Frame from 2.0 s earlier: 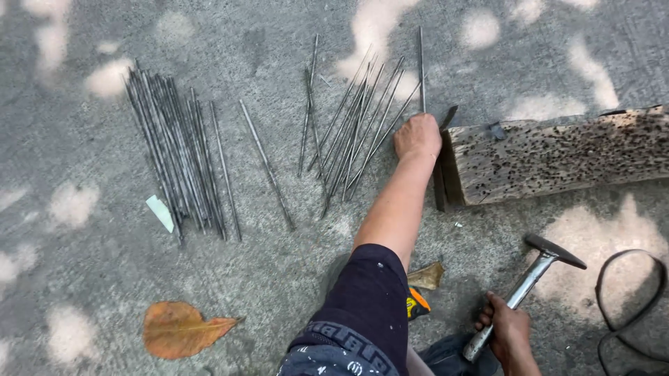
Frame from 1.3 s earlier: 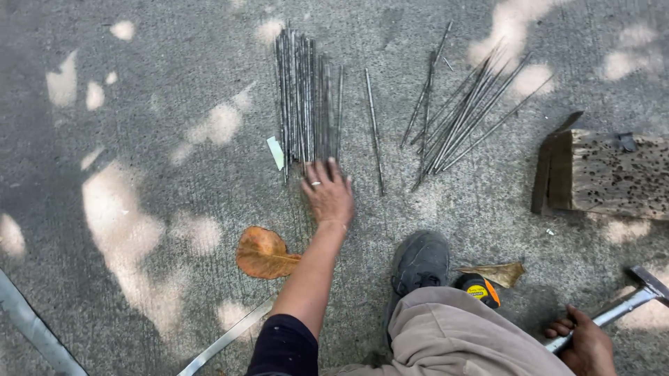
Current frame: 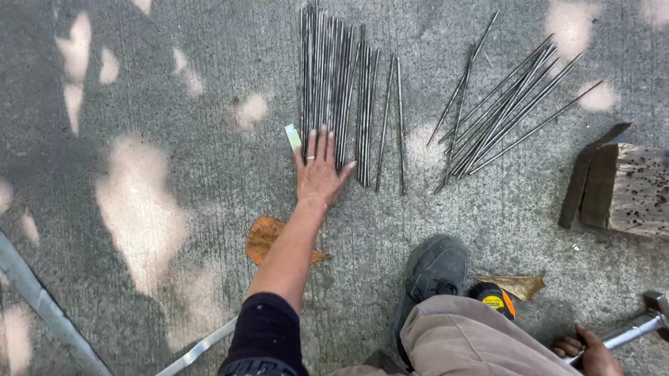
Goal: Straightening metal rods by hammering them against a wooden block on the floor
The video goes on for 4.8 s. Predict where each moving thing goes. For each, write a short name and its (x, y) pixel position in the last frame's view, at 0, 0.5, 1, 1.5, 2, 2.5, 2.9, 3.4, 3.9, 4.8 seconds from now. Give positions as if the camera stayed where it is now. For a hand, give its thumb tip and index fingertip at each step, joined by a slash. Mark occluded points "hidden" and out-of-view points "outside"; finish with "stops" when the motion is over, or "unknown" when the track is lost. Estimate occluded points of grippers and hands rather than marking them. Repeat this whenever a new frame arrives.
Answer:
metal-handled hammer: (622, 338) (624, 338) (622, 342) (608, 338) outside outside outside outside outside outside
thin metal rod: hidden hidden hidden (439, 54) outside outside outside outside outside outside
left hand: (354, 163)/(333, 135) (346, 170)/(337, 172) (363, 115)/(381, 119) (450, 142)/(447, 140) (634, 224)/(626, 214) (659, 223)/(649, 211) (657, 217)/(643, 208) (664, 217)/(649, 209) (664, 216)/(648, 209) outside/(658, 216)
right hand: (584, 330)/(582, 335) (584, 326)/(585, 331) (590, 327)/(588, 326) (592, 331)/(586, 332) outside outside outside outside outside outside

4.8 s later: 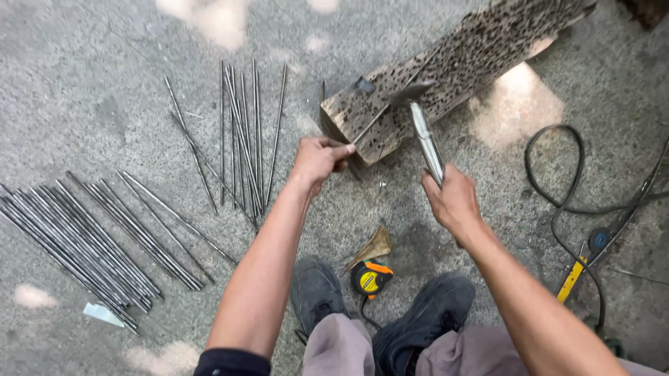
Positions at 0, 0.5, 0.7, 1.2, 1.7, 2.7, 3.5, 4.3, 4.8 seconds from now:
metal-handled hammer: (431, 155) (454, 171) (454, 171) (454, 172) (458, 137) (439, 170) (448, 180) (439, 171) (441, 176)
thin metal rod: (396, 98) (430, 90) (436, 90) (415, 106) (399, 99) (421, 86) (341, 83) (260, 138) (260, 138)
left hand: (354, 146)/(347, 146) (401, 80)/(427, 127) (397, 66)/(443, 122) (389, 157)/(384, 165) (355, 152)/(352, 151) (413, 122)/(413, 137) (336, 170)/(336, 173) (199, 251)/(191, 259) (225, 241)/(181, 239)
right hand: (424, 174)/(432, 183) (441, 182)/(444, 199) (442, 183)/(444, 198) (444, 183)/(446, 197) (444, 161)/(446, 174) (431, 186)/(432, 194) (435, 191)/(441, 202) stops

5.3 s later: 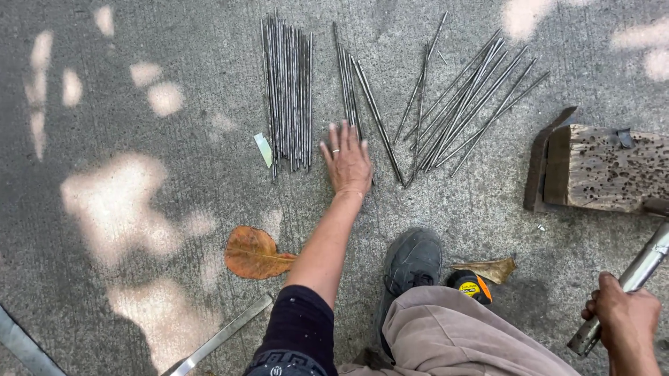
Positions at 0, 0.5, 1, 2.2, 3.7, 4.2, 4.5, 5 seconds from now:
metal-handled hammer: (632, 278) (639, 270) (549, 202) (653, 290) outside (658, 250) (654, 256) (666, 273)
thin metal rod: hidden (363, 119) (506, 217) outside outside outside outside outside
left hand: (365, 143)/(352, 130) (382, 178)/(380, 185) (525, 223)/(507, 231) (649, 215)/(625, 216) (598, 182)/(578, 182) (594, 180)/(578, 178) (602, 186)/(584, 186) outside
right hand: (609, 279)/(607, 290) (610, 277)/(609, 287) (518, 217)/(519, 230) (641, 278)/(631, 286) outside (643, 265)/(638, 270) (635, 272)/(632, 277) (638, 282)/(630, 289)

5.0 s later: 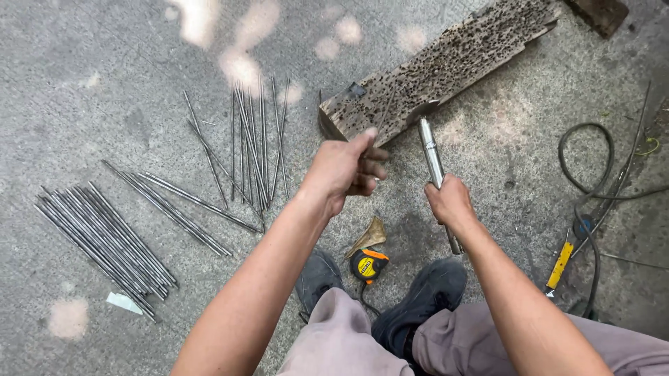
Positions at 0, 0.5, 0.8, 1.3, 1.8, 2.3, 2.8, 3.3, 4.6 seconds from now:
metal-handled hammer: (436, 172) (436, 175) (440, 173) (417, 135) (426, 136) (410, 139) (425, 179) (411, 163) (422, 185)
thin metal rod: (385, 113) (364, 120) (360, 128) (357, 132) (364, 99) (377, 71) (367, 138) (366, 132) (388, 108)
left hand: (370, 134)/(381, 159) (354, 173)/(352, 181) (328, 185)/(326, 187) (327, 180)/(326, 186) (329, 149)/(327, 161) (347, 123)/(344, 124) (336, 189)/(336, 198) (336, 183)/(337, 190) (360, 97)/(394, 144)
right hand: (429, 191)/(434, 197) (427, 193)/(431, 195) (429, 187)/(435, 192) (411, 153)/(415, 154) (413, 153)/(417, 155) (390, 148)/(401, 157) (407, 187)/(419, 197) (405, 176)/(407, 182) (408, 200)/(417, 204)

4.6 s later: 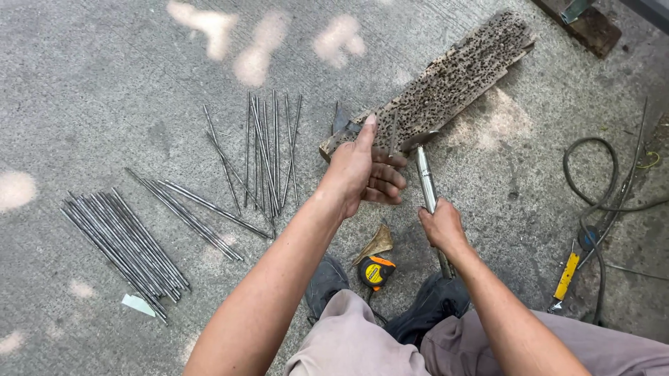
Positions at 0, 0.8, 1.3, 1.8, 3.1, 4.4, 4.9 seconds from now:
metal-handled hammer: (431, 198) (437, 199) (428, 166) (412, 184) (431, 199) (451, 202) (456, 201)
thin metal rod: (394, 131) (376, 160) (389, 139) (394, 130) (407, 134) hidden hidden
left hand: (366, 120)/(400, 164) (346, 211)/(346, 215) (357, 182)/(356, 187) (361, 180)/(359, 183) (410, 138)/(412, 169) (249, 244)/(214, 235) (230, 256)/(189, 256)
right hand: (416, 214)/(426, 218) (425, 216)/(431, 218) (421, 184)/(426, 187) (411, 206)/(416, 207) (419, 214)/(425, 218) (442, 217)/(452, 221) (449, 216)/(457, 222)

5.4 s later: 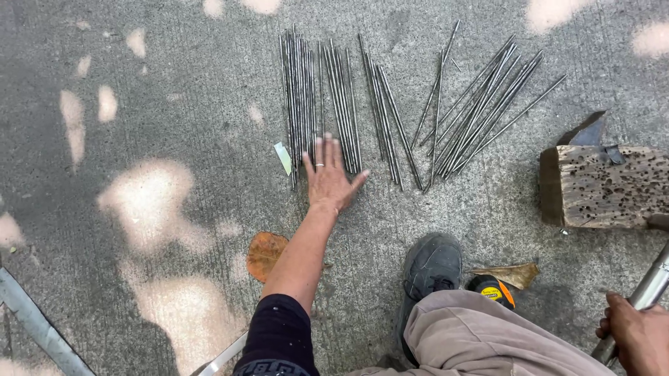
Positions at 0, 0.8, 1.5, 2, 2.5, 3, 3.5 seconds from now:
metal-handled hammer: (644, 296) (643, 289) (638, 299) (628, 297) (627, 295) (636, 292) (639, 306)
left hand: (364, 168)/(329, 142) (361, 177)/(337, 145) (347, 156)/(315, 131) (348, 150)/(312, 129) (342, 171)/(311, 150) (314, 143)/(278, 133) (349, 113)/(299, 113)
right hand: (616, 295)/(616, 307) (613, 293)/(612, 307) (612, 288)/(608, 299) (608, 283)/(601, 285) (608, 282)/(601, 282) (611, 288)/(608, 299) (611, 306)/(612, 319)

